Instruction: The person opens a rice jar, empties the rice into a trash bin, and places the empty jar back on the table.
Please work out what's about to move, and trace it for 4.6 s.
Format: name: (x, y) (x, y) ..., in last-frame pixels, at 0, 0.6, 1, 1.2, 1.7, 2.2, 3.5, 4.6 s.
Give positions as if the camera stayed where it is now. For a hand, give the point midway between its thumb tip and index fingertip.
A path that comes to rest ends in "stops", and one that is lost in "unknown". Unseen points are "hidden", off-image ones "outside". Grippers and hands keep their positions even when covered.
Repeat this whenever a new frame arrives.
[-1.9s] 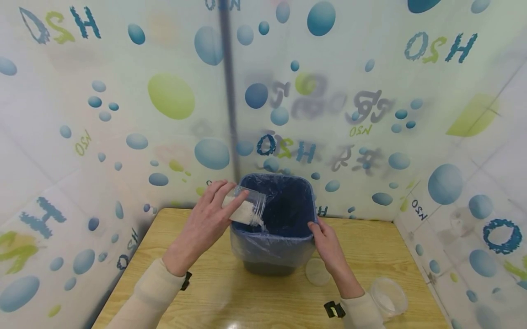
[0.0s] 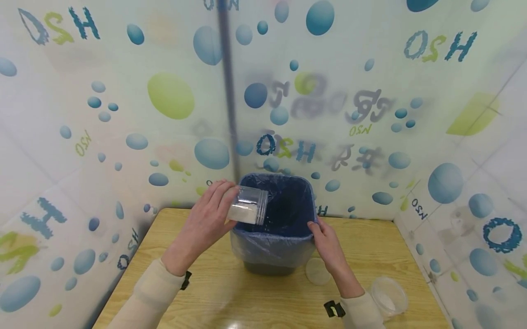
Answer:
clear plastic rice jar: (245, 205) (246, 204) (246, 204) (247, 203) (251, 206) (254, 208) (255, 202) (256, 209)

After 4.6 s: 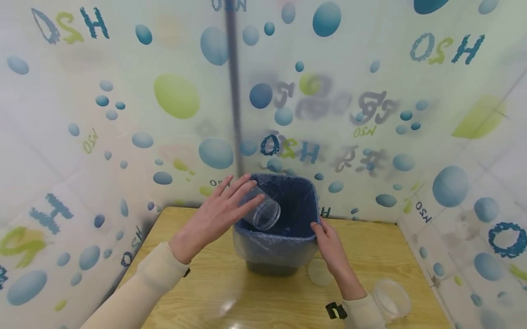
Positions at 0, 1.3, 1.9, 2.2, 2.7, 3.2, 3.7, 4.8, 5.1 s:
clear plastic rice jar: (259, 208) (236, 198) (211, 206) (202, 213) (189, 224) (196, 245) (194, 252) (196, 260) (196, 260)
left hand: (244, 203) (226, 202) (204, 212) (199, 218) (188, 227) (195, 247) (192, 254) (191, 264) (188, 263)

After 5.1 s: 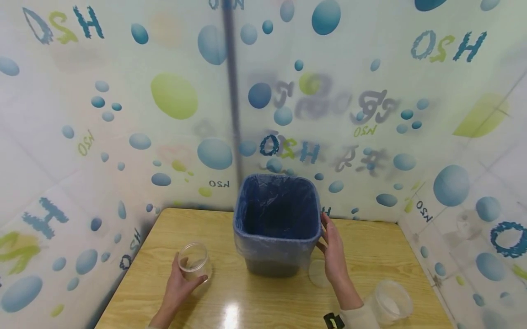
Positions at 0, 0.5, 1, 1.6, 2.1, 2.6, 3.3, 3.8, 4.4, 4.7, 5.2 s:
clear plastic rice jar with lid: (391, 302) (391, 302) (391, 302) (391, 302) (391, 302) (391, 302) (384, 302) (368, 293) (344, 282) (332, 278) (308, 275)
left hand: (187, 266) (182, 256) (195, 246) (212, 255) (217, 262) (227, 263) (226, 263) (224, 258) (229, 250) (236, 247) (263, 254)
right hand: (323, 217) (334, 224) (338, 228) (342, 244) (357, 259) (365, 272) (370, 286) (365, 271) (345, 258) (334, 255) (311, 251)

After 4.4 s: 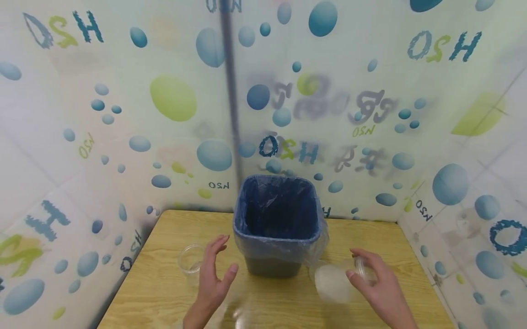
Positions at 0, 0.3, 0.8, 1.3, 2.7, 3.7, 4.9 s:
clear plastic rice jar with lid: (342, 281) (330, 277) (305, 273) (290, 267) (289, 264) (285, 263) (283, 261)
left hand: (228, 250) (235, 247) (262, 255) (279, 263) (286, 266) (283, 263) (281, 262)
right hand: (344, 258) (333, 255) (310, 251) (294, 247) (283, 243) (284, 241) (284, 247)

